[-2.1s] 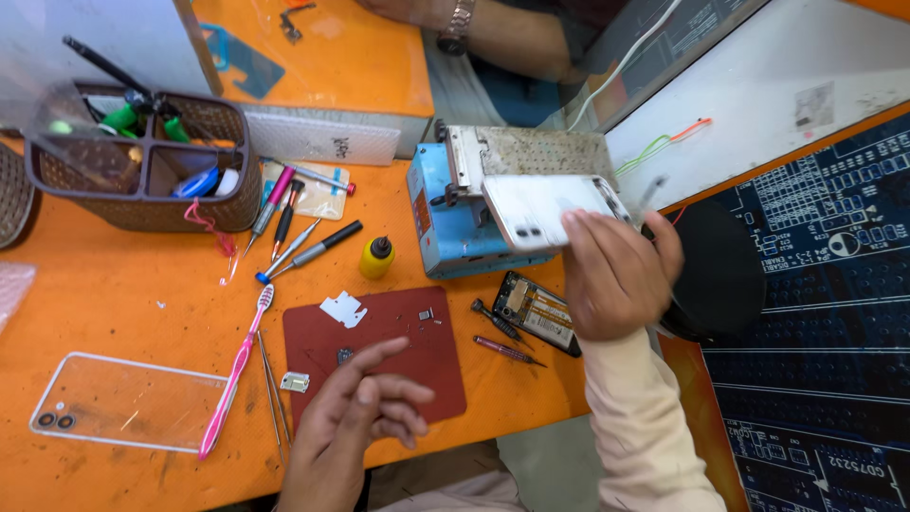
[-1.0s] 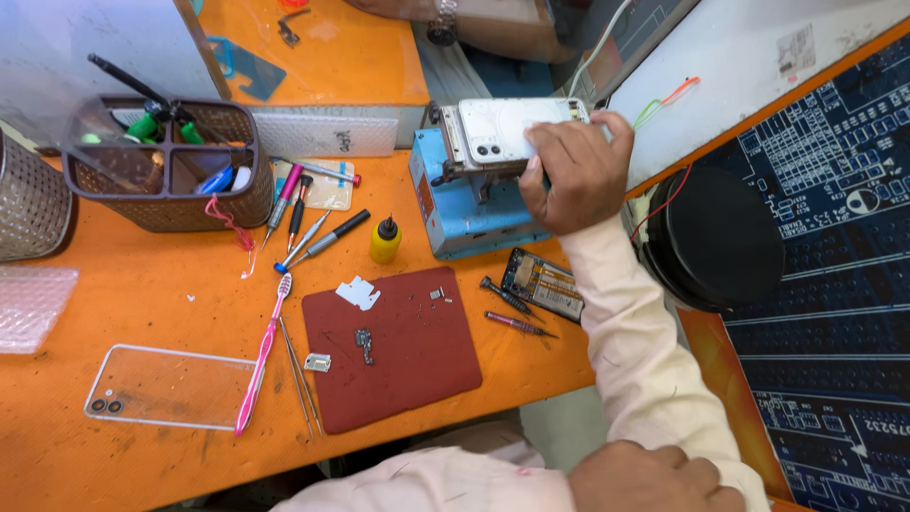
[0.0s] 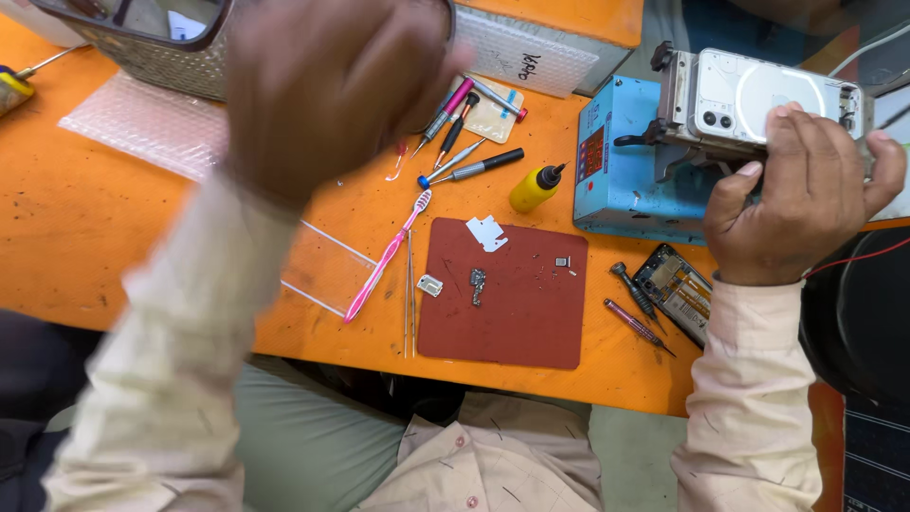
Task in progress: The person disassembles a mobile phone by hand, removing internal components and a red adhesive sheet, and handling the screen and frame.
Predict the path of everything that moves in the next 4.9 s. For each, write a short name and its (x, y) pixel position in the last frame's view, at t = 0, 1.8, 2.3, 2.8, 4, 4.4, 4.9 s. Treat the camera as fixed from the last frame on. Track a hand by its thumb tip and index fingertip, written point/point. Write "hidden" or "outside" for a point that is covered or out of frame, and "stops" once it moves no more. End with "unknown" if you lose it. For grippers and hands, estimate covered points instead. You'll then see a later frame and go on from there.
white smartphone: (778, 102) hidden (709, 110) (779, 114) (769, 118) (776, 112) (795, 117)
lavender-handled blade tool: hidden outside hidden hidden (436, 253) (456, 275) (475, 242)
pink toothbrush: (388, 255) (351, 244) (376, 232) stops
silver metal tweezers: (409, 293) (409, 293) (409, 293) (409, 293) hidden (406, 237) (417, 245)
small silver metal plate: (429, 284) (429, 284) (429, 284) (429, 284) (434, 249) (435, 231) (435, 231)
left hand: (458, 96)/(413, 92) (299, 267)/(284, 254) unknown

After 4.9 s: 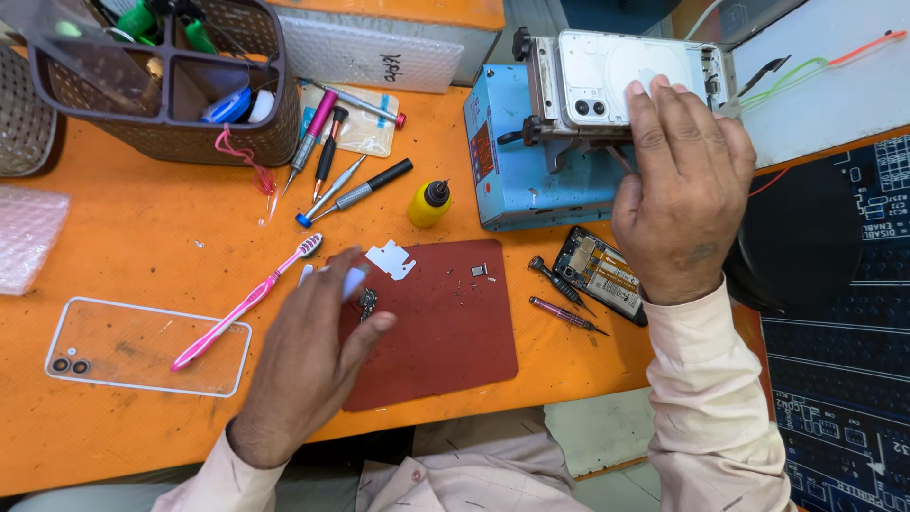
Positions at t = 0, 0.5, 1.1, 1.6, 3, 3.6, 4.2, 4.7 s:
white smartphone: (643, 81) (643, 73) (646, 71) (651, 59) (670, 48) (655, 54) stops
lavender-handled blade tool: (351, 284) (411, 304) (386, 314) (389, 336) (438, 284) (488, 240) (481, 236) (490, 241)
left hand: (387, 319)/(352, 257) (404, 310)/(437, 281) (388, 331)/(392, 294) (369, 343)/(376, 337) (417, 305)/(425, 272) (480, 252)/(493, 221) (478, 251)/(482, 227) (484, 259)/(490, 235)
right hand: (658, 164)/(646, 91) (654, 157)/(640, 84) (652, 157)/(658, 67) (652, 145)/(662, 56) (664, 136)/(674, 52) (646, 153)/(662, 53) (642, 152)/(664, 52) (626, 159)/(666, 56)

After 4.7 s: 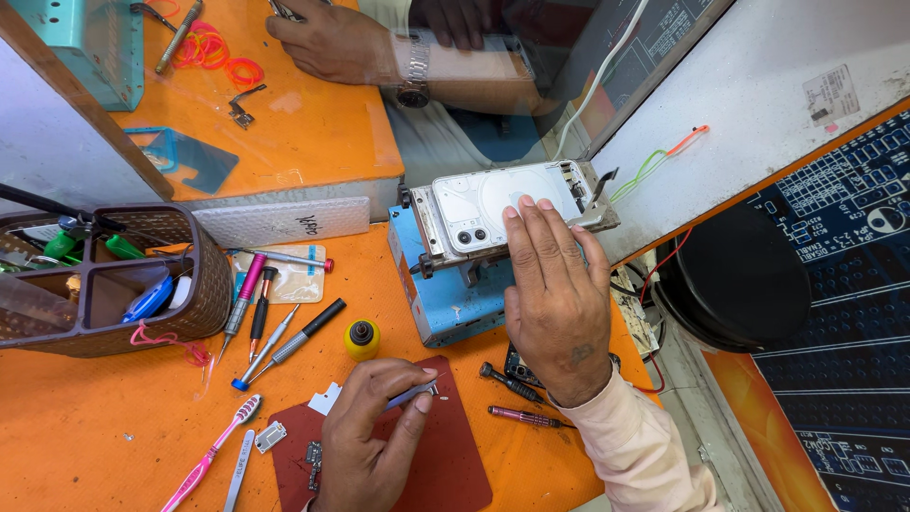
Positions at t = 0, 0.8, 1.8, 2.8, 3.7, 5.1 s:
white smartphone: (509, 206) hidden hidden (509, 205) (440, 509) (408, 475)
lavender-handled blade tool: (408, 395) (409, 396) (407, 397) (409, 397) outside outside
left hand: (424, 399)/(424, 375) (422, 398)/(426, 377) (423, 400)/(426, 377) (424, 400)/(426, 375) outside (338, 511)/(335, 486)

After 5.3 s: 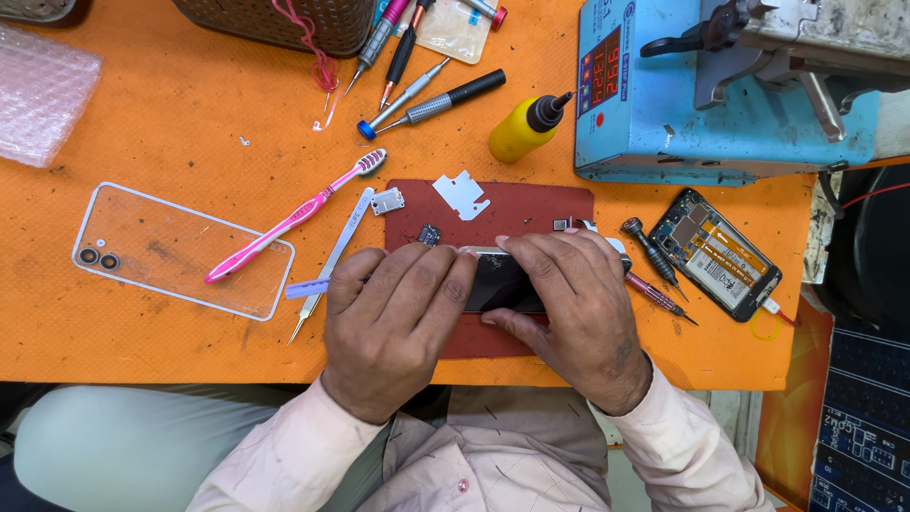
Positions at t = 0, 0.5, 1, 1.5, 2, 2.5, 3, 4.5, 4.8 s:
lavender-handled blade tool: (334, 286) (334, 307) (310, 270) (312, 316) (314, 358) (314, 357) (282, 331) (306, 289) (349, 321)
left hand: (454, 289)/(459, 250) (458, 292)/(462, 255) (447, 297)/(452, 284) (438, 300)/(433, 277) (438, 302)/(435, 281) (441, 305)/(443, 274) (435, 290)/(434, 286) (455, 304)/(452, 283) (470, 315)/(451, 302)
right hand: (491, 320)/(507, 239) (491, 320)/(507, 245) (492, 318)/(507, 255) (493, 318)/(503, 257) (492, 322)/(501, 246) (492, 323)/(500, 247) (492, 321)/(501, 256) stops

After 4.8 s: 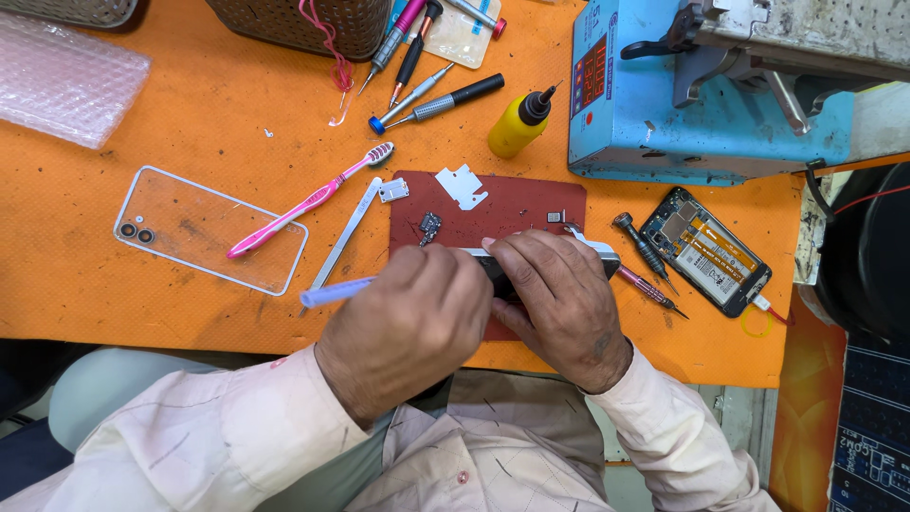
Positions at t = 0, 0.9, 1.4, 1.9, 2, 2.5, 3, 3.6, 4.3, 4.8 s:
lavender-handled blade tool: (348, 290) (355, 242) (340, 236) (360, 245) (369, 245) (382, 274) (350, 242) (360, 274) stops
left hand: (459, 291)/(442, 278) (464, 300)/(454, 288) (449, 294)/(437, 290) (445, 313)/(433, 302) (445, 312)/(433, 293) (443, 315)/(439, 277) (435, 309)/(423, 291) (436, 326)/(435, 287) (432, 327)/(432, 289) (437, 320)/(427, 287)
right hand: (490, 304)/(494, 243) (492, 301)/(499, 255) (492, 294)/(496, 258) (495, 296)/(496, 261) (493, 298)/(497, 261) (495, 293)/(492, 260) (491, 294)/(490, 260) (493, 296)/(485, 263) (485, 300)/(479, 265) (491, 299)/(478, 289)

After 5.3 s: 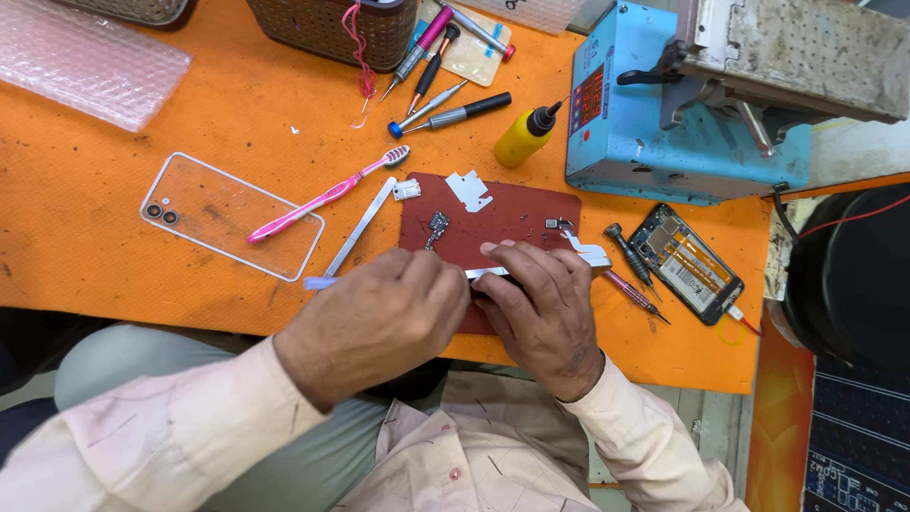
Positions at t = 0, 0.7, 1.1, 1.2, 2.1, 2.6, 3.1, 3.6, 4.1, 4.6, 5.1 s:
lavender-handled blade tool: (323, 283) (301, 291) (308, 291) (308, 275) (299, 293) (312, 318) (319, 253) (321, 256) (323, 258) (304, 336) (312, 312)
left hand: (434, 314)/(425, 290) (426, 303)/(424, 281) (427, 308)/(420, 290) (423, 307)/(425, 291) (420, 323)/(421, 306) (427, 323)/(413, 306) (423, 302)/(418, 303) (449, 305)/(437, 307) (432, 316)/(425, 318) (424, 334)/(428, 294) (433, 320)/(433, 310)
right hand: (483, 296)/(481, 276) (481, 298)/(482, 276) (480, 294)/(482, 281) (480, 296)/(483, 284) (479, 297)/(478, 289) (479, 297)/(477, 288) (476, 302)/(477, 291) (476, 301)/(474, 292) (477, 300)/(476, 292) (483, 302)/(478, 299) (484, 302)/(477, 302)

